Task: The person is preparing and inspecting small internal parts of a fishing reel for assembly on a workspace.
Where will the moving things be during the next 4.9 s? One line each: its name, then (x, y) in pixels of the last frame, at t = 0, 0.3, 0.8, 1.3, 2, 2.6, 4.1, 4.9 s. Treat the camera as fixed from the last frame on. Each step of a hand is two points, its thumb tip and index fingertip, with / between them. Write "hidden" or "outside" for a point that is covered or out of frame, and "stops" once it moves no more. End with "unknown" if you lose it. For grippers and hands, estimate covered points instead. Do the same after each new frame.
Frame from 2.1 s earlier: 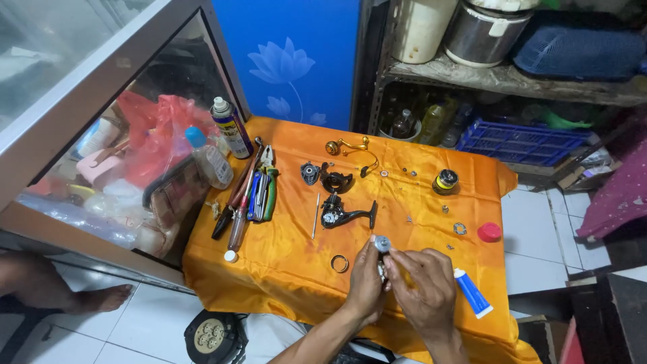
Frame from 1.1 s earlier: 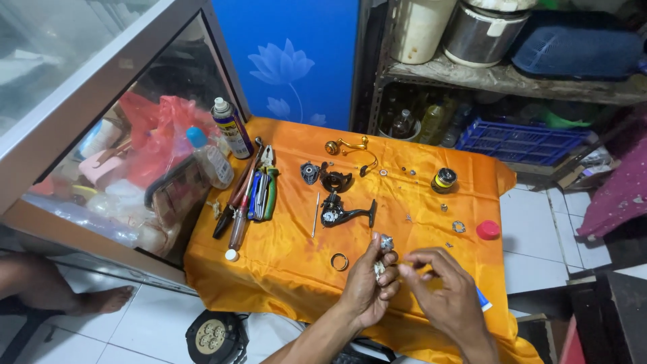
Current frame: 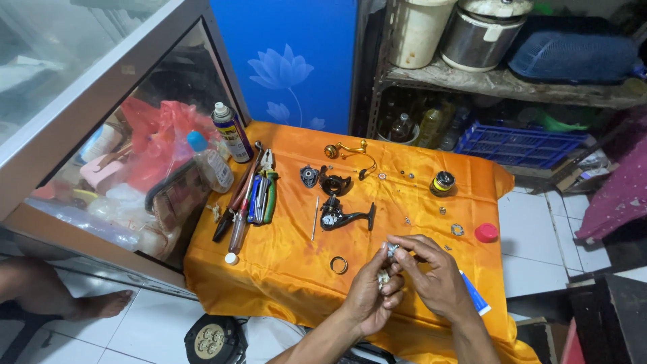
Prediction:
small silver reel gear: (392, 250) (393, 248) (408, 250) (410, 248) (393, 241) (397, 218) (376, 183) (375, 181)
small crumpled white rag: (383, 278) (382, 276) (370, 247) (374, 248) (379, 250) hidden (395, 185) (398, 192)
left hand: (384, 243)/(395, 262) (385, 242)/(397, 264) (370, 243)/(373, 224) (400, 258)/(401, 231) (393, 246)/(397, 241) (395, 223)/(402, 217) (377, 190)/(376, 181) (374, 189)/(375, 180)
right hand: (397, 253)/(387, 239) (403, 249)/(393, 239) (421, 248)/(403, 244) (423, 247)/(406, 245) (396, 265)/(393, 254) (391, 229)/(391, 219) (399, 191)/(399, 184) (406, 189)/(405, 184)

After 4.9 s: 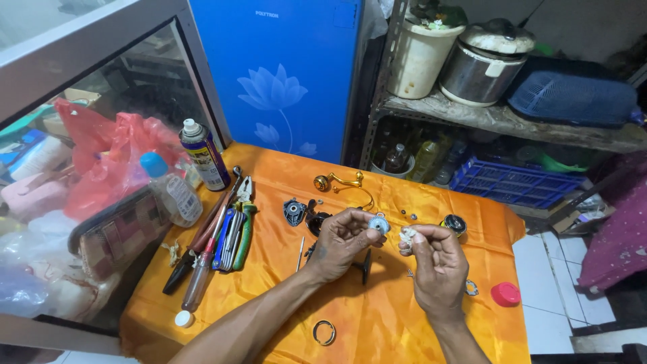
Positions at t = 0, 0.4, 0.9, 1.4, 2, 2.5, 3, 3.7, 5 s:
small silver reel gear: (378, 224) (377, 225) (383, 230) (390, 238) (388, 235) (390, 239) (390, 248) (395, 239) (394, 240)
small crumpled white rag: (406, 239) (423, 229) (399, 238) (411, 250) (414, 248) (416, 251) (415, 254) (420, 247) (418, 249)
left hand: (377, 234)/(378, 222) (376, 233)/(377, 221) (383, 239)/(381, 226) (390, 249)/(390, 233) (388, 243)/(386, 231) (389, 247)/(389, 235) (385, 254)/(388, 244) (390, 251)/(397, 233) (387, 246)/(390, 236)
right hand: (416, 236)/(414, 230) (430, 232)/(425, 217) (407, 239)/(403, 227) (401, 247)/(403, 239) (399, 244)/(396, 237) (402, 247)/(400, 238) (399, 251)/(395, 243) (406, 244)/(406, 236) (404, 246)/(402, 240)

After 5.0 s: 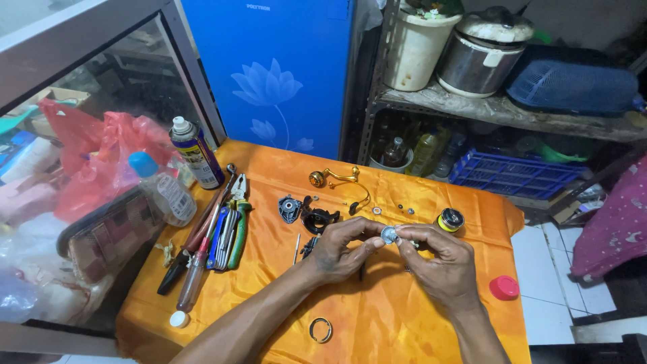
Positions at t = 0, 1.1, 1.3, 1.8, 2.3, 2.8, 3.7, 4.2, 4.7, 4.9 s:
small silver reel gear: (389, 235) (382, 237) (384, 235) (381, 239) (378, 234) (377, 233) (379, 227) (383, 228) (383, 226) (380, 222)
small crumpled white rag: (413, 244) (401, 241) (402, 241) (400, 242) (399, 240) (397, 241) (399, 233) (397, 238) (398, 237) (405, 226)
left hand: (382, 241)/(386, 231) (375, 238)/(375, 243) (378, 239)/(376, 240) (372, 237)/(372, 245) (368, 230)/(369, 239) (367, 231)/(372, 233) (376, 233)/(384, 216) (380, 238)/(382, 218) (376, 234)/(379, 218) (374, 231)/(376, 216)
right hand: (400, 241)/(398, 235) (390, 246)/(388, 231) (388, 246)/(387, 230) (389, 244)/(386, 234) (389, 242)/(392, 233) (390, 241)/(389, 233) (400, 234)/(396, 220) (389, 240)/(391, 224) (395, 237)/(396, 225) (405, 228)/(405, 215)

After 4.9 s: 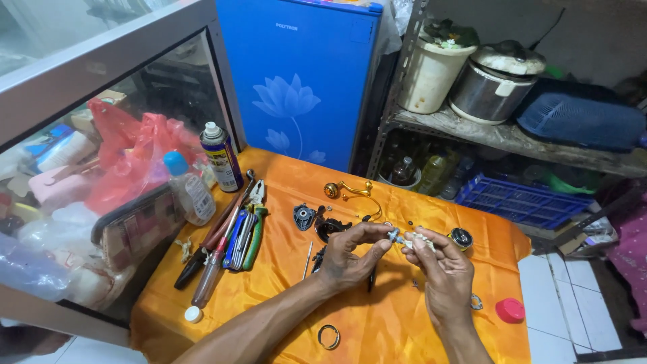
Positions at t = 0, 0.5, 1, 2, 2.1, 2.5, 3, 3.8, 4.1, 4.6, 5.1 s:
small silver reel gear: (394, 235) (399, 241) (396, 239) (397, 241) (398, 244) (401, 246) (405, 252) (394, 247) stops
small crumpled white rag: (417, 241) (416, 250) (412, 249) (412, 254) (413, 254) (417, 256) (422, 258) (413, 261) stops
left hand: (387, 242)/(390, 228) (396, 253)/(394, 235) (393, 249)/(389, 235) (391, 248)/(396, 229) (393, 249)/(398, 231) (396, 253)/(401, 236) (398, 257)/(404, 247) (392, 252)/(397, 236) (395, 257)/(399, 236) (395, 253)/(393, 246) (394, 254)/(398, 236)
right hand: (416, 242)/(417, 230) (408, 249)/(407, 238) (412, 246)/(408, 230) (406, 251)/(407, 238) (408, 251)/(407, 239) (410, 251)/(407, 241) (413, 252)/(411, 243) (404, 257)/(404, 247) stops

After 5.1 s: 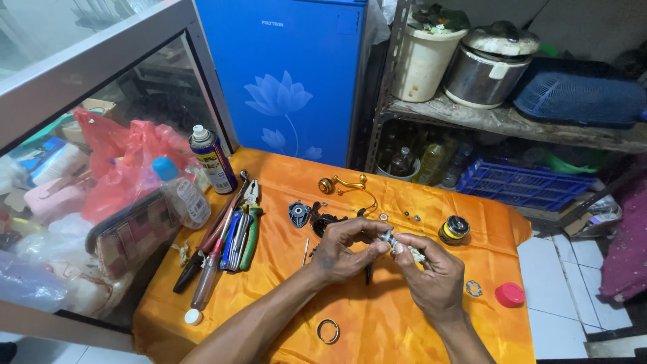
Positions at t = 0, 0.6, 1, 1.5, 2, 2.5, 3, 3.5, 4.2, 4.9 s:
small silver reel gear: (387, 237) (386, 234) (390, 238) (391, 240) (395, 239) (396, 244) (395, 243) (398, 252) (391, 235) (389, 241)
small crumpled white rag: (410, 253) (405, 241) (406, 244) (411, 251) (413, 251) (415, 254) (407, 258) (405, 266) (399, 255) (413, 244)
left hand: (387, 246)/(391, 227) (388, 246)/(386, 224) (389, 248)/(390, 228) (388, 249)/(390, 230) (392, 249)/(393, 229) (392, 254)/(395, 236) (390, 251)/(396, 235) (391, 261)/(399, 247) (385, 245)/(390, 229) (390, 254)/(383, 236)
right hand: (400, 248)/(399, 238) (413, 236)/(408, 230) (404, 240)/(395, 228) (398, 245)/(394, 234) (400, 246)/(401, 234) (401, 246)/(395, 237) (401, 246)/(396, 245) (405, 243)/(406, 254) (402, 243)/(398, 238) (397, 243)/(393, 230)

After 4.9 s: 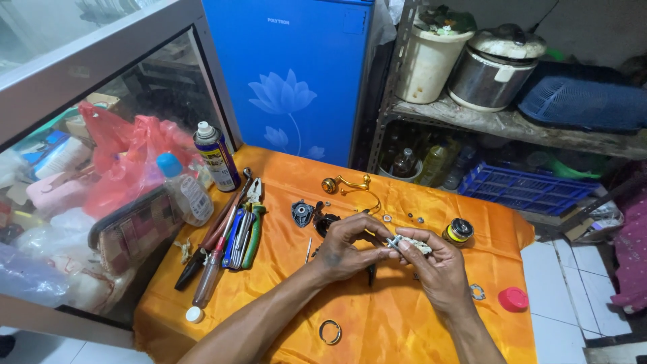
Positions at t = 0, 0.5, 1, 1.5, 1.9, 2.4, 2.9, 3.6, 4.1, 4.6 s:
right hand: (401, 244)/(397, 231) (403, 243)/(398, 233) (400, 245)/(397, 235) (403, 246)/(398, 230) (401, 243)/(400, 228) (406, 239)/(401, 225) (398, 246)/(396, 235) (399, 251)/(396, 237) (396, 251)/(393, 242) (392, 251)/(390, 244)

